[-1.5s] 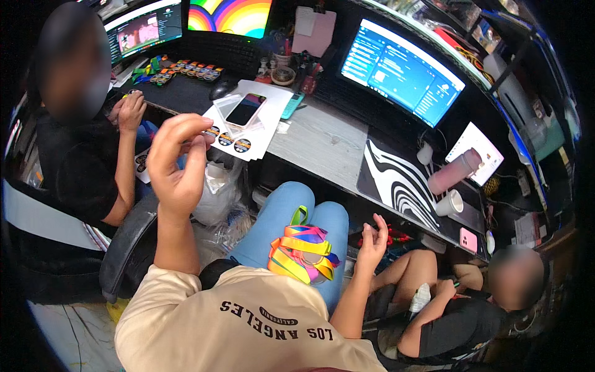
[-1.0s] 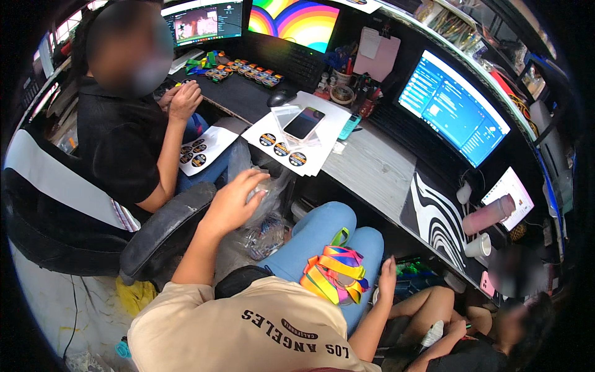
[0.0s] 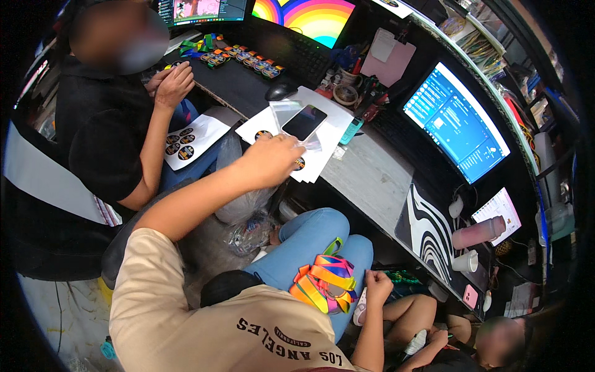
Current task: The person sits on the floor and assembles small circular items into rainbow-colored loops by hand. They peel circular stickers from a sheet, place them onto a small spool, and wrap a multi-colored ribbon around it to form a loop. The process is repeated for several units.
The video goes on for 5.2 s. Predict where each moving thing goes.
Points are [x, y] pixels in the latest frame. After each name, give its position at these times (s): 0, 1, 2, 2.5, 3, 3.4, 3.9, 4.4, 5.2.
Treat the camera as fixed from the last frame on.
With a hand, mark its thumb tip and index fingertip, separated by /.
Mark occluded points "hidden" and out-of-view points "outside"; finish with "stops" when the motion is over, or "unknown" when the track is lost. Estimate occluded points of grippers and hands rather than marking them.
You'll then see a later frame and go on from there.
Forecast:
black-screen smartphone: [304, 123] [300, 116] [301, 116] [297, 116] [389, 159] [434, 207] [419, 219] stops
bunch of clear plastic sleeves: [290, 122] [285, 120] [284, 119] [283, 119] [375, 166] [419, 217] [394, 211] stops
white sheet with three round stickers: [302, 139] [302, 139] [302, 139] [302, 139] [302, 139] [302, 139] [302, 139] [319, 103] [363, 82]
left hand: [292, 168]/[300, 150] [274, 164]/[276, 145] [271, 160]/[273, 145] [267, 158]/[271, 145] [268, 158]/[273, 143] [273, 166]/[279, 143] [273, 156]/[274, 148] [281, 170]/[285, 154] [276, 163]/[282, 160]
right hand: [366, 270]/[370, 275] [290, 133]/[308, 109] [293, 133]/[309, 110] [287, 134]/[307, 108] [379, 175]/[401, 151] [422, 212]/[442, 205] [357, 185]/[370, 161] [361, 116]/[352, 93] [413, 100]/[411, 84]

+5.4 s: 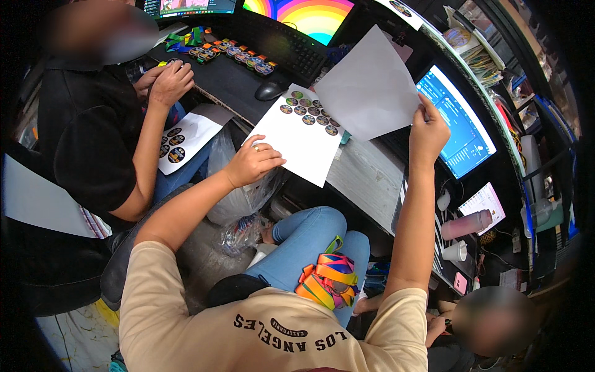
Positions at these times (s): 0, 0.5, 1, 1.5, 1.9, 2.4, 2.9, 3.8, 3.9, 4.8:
white sheet with three round stickers: [369, 86] [374, 87] [378, 71] [302, 133] [352, 114] [396, 122] [400, 121] [405, 119] stops
white sheet with small round stickers: [298, 136] [298, 136] [298, 136] [325, 125] [341, 120] [375, 122] [380, 124] [385, 125] stops
right hand: [420, 110]/[421, 96] [424, 113]/[425, 99] [424, 118]/[427, 102] [319, 191]/[317, 178] [366, 163]/[370, 154] [392, 170]/[397, 161] [395, 172]/[400, 163] [398, 174]/[403, 164] stops

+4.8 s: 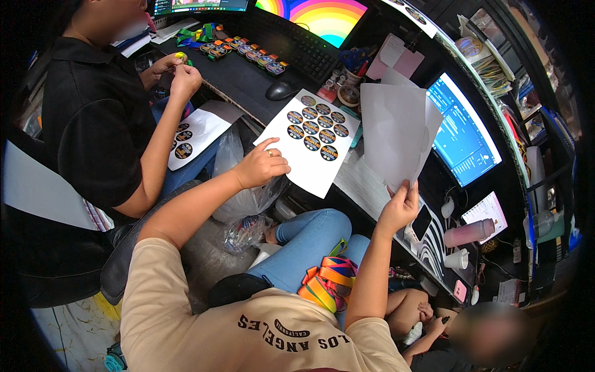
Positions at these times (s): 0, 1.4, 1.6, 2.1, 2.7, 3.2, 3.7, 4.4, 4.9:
white sheet with three round stickers: [416, 126] [308, 134] [308, 134] [304, 134] [305, 133] [317, 138] [317, 138] [317, 138] hidden
white sheet with small round stickers: [395, 132] [345, 134] stops
sticker sheet with one green sticker: [308, 142] [338, 102] [338, 100] [338, 100] [338, 100] [338, 100] [338, 100] hidden hidden
full sheet of round stickers: hidden hidden hidden hidden outside outside outside [326, 100] [315, 130]
white sheet with three round stickers: [409, 13] [409, 13] [386, 1] [385, 2] outside outside outside outside hidden
left hand: [279, 169]/[287, 170] [273, 167]/[279, 168] [280, 172]/[283, 174] [286, 189]/[290, 190] [287, 189]/[293, 191] [399, 5]/[370, 17] [390, 2]/outside [295, 139]/[281, 113] [291, 156]/[266, 138]
right hand: [407, 182]/[412, 173] [406, 53]/[412, 35] [416, 40]/[415, 29] [414, 52]/[409, 43] [415, 54]/[408, 41] [428, 15]/[429, 5] [420, 17]/[421, 15] [423, 14]/[423, 12] [422, 98]/[427, 80]

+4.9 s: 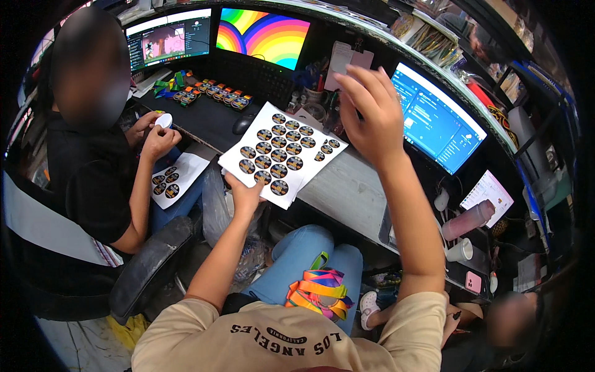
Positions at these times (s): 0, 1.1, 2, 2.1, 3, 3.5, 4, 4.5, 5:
white sheet with small round stickers: [322, 153] [322, 153] [348, 180] [353, 182] hidden hidden hidden hidden hidden
full sheet of round stickers: [275, 153] [276, 151] [305, 205] [308, 207] [396, 172] [383, 168] [343, 169] [281, 165] [283, 152]
left hand: [262, 181]/[238, 169] [242, 139]/[226, 128] [266, 200]/[258, 193] [271, 201]/[261, 192] [363, 151]/[364, 135] [342, 165]/[342, 152] [293, 178]/[290, 163] [247, 155]/[251, 148] [252, 136]/[256, 133]
right hand: [347, 98]/[340, 78] [365, 243]/[369, 234] [333, 232]/[331, 219] [337, 234]/[336, 221] [413, 194]/[417, 184] [400, 198]/[405, 190] [359, 211]/[371, 198] [303, 187]/[316, 177] [303, 170]/[309, 159]

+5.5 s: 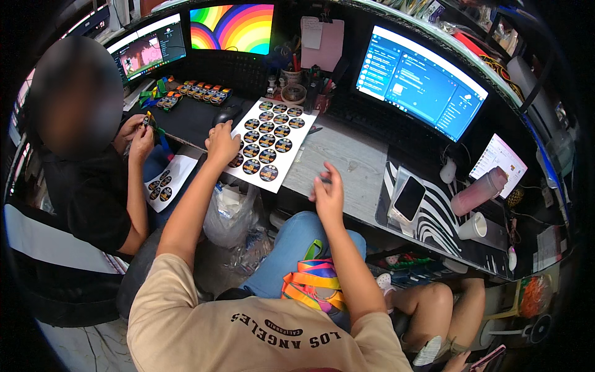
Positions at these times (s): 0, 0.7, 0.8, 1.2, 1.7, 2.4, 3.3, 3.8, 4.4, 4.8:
round medal with rainbow ribbon: hidden hidden hidden hidden [325, 290] [322, 287] [304, 315] [332, 304] [294, 279] [287, 277]
left hand: [238, 137]/[231, 121] [347, 284]/[359, 240] [346, 287]/[356, 239] [343, 272]/[354, 263] [296, 265]/[302, 250] [288, 266]/[296, 252] [220, 222]/[225, 206] [192, 206]/[189, 194] [282, 254]/[314, 260] [282, 255]/[305, 259]
right hand: [316, 180]/[327, 163] [373, 238]/[359, 210] [374, 243]/[362, 211] [344, 276]/[360, 237] [361, 281]/[364, 275] [315, 294]/[330, 277] [315, 313]/[314, 312] [345, 300]/[342, 299] [326, 274]/[325, 273] [389, 200]/[406, 187]

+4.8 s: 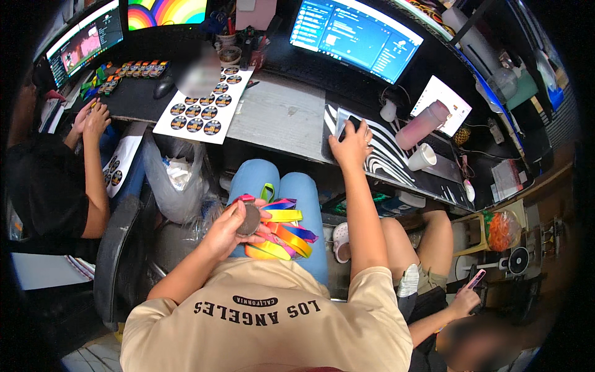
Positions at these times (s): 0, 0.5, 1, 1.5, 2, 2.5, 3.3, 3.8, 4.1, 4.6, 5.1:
black-screen smartphone: [352, 128] [365, 133] [371, 137] [372, 135] [379, 131] [375, 40] hidden hidden hidden hidden hidden
bunch of clear plastic sleeves: [344, 128] [358, 131] [363, 137] [366, 141] [366, 141] [366, 141] [366, 141] [366, 141] [368, 142] [368, 142] [286, 118]
full sheet of round stickers: [205, 102] [205, 102] [205, 102] [205, 102] [205, 102] [205, 102] [205, 102] [205, 102] [205, 102] [202, 100] [203, 81]
round medal with rainbow ribbon: [247, 219] [242, 222] [238, 220] [231, 218] [229, 218] [228, 218] [219, 219] [217, 217] [222, 219] [194, 149] [174, 83]
left hand: [238, 199]/[261, 203] [234, 203]/[256, 206] [233, 201]/[253, 205] [227, 201]/[245, 203] unknown
right hand: [333, 139]/[348, 125] [350, 143]/[359, 131] [356, 147]/[373, 132] [360, 145]/[378, 136] [380, 142]/[384, 140] [402, 86]/[393, 52] outside [379, 145]/[380, 140] [378, 149]/[385, 141] [362, 143]/[370, 145] [289, 121]/[288, 113]

